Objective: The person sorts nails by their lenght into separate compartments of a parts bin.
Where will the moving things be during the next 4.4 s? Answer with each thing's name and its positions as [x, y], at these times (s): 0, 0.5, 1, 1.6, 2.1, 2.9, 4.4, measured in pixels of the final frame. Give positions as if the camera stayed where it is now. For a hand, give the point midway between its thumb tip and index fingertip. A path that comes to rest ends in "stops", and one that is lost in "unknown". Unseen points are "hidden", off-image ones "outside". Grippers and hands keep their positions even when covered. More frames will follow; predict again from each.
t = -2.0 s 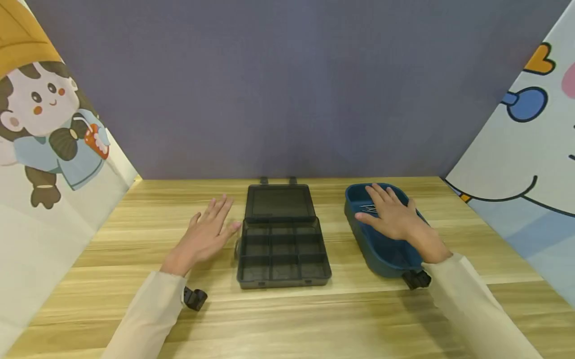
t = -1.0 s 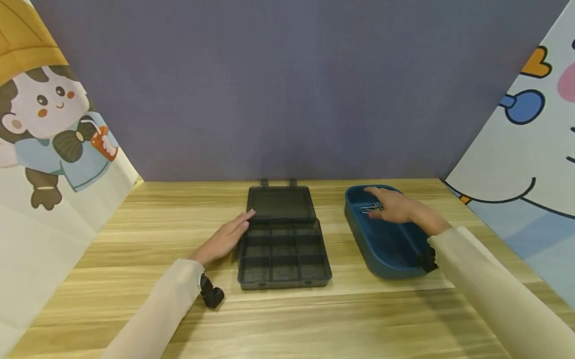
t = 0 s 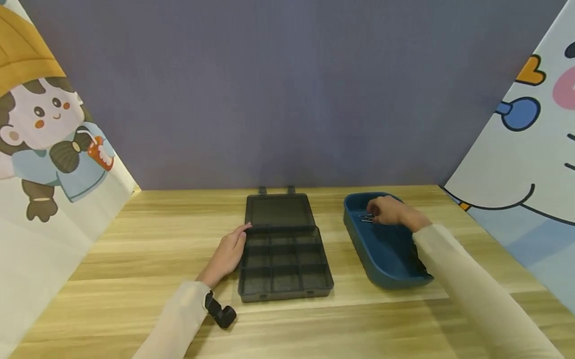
long silver nail: hidden hidden hidden hidden hidden [369, 219] [329, 236]
right hand: [374, 218] [373, 223] [371, 223] [370, 221] [376, 223] [377, 219] [337, 239]

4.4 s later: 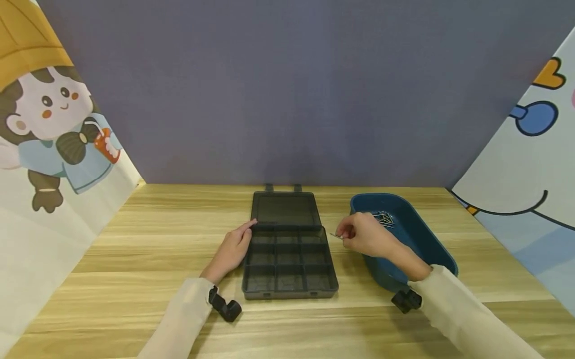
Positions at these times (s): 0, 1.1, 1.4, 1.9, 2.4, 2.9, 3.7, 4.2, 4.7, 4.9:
long silver nail: [337, 236] [310, 249] [310, 249] [313, 265] stops
right hand: [344, 240] [317, 252] [317, 253] [320, 249] [337, 238] [364, 230] [391, 220] [394, 222] [390, 228] [390, 228]

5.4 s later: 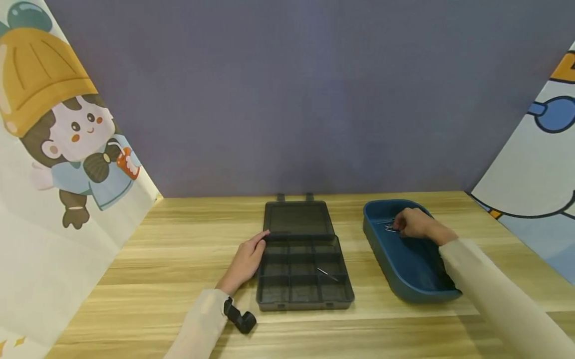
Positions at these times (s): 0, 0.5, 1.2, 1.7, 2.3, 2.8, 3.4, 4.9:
long silver nail: hidden hidden [393, 236] [399, 236] [395, 230] [380, 235] [353, 249] [326, 270]
right hand: [403, 234] [400, 236] [406, 237] [410, 237] [406, 233] [391, 237] [363, 252] [331, 261]

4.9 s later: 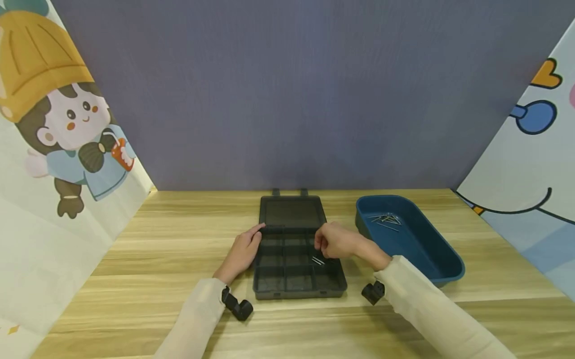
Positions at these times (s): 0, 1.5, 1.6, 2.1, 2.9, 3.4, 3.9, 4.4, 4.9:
right hand: [326, 252] [360, 231] [363, 230] [378, 221] [390, 220] [394, 223] [395, 226] stops

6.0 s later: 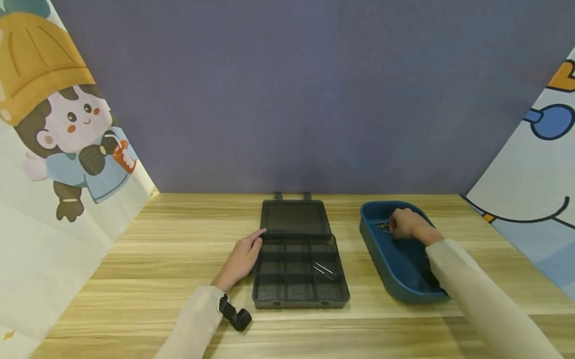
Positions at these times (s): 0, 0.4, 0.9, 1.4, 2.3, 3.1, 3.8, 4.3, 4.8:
long silver nail: hidden hidden [393, 232] [388, 232] [352, 246] [322, 256] [320, 263] [326, 270] [326, 270]
right hand: [400, 235] [405, 236] [404, 235] [399, 237] [365, 249] [333, 260] [328, 264] [329, 265] [340, 252]

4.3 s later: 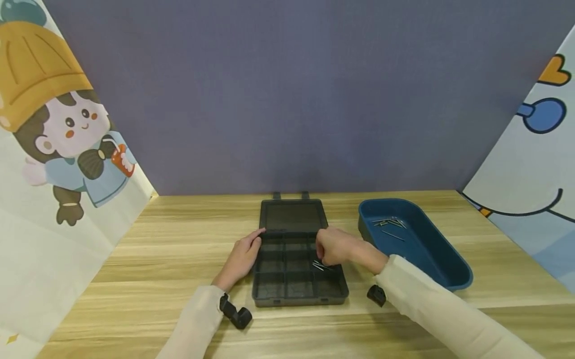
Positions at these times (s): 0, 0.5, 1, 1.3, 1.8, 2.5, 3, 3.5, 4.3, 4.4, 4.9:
right hand: [327, 262] [338, 249] [364, 240] [376, 238] [388, 231] [392, 229] [395, 227] [397, 232] [396, 236] [396, 235] [401, 233]

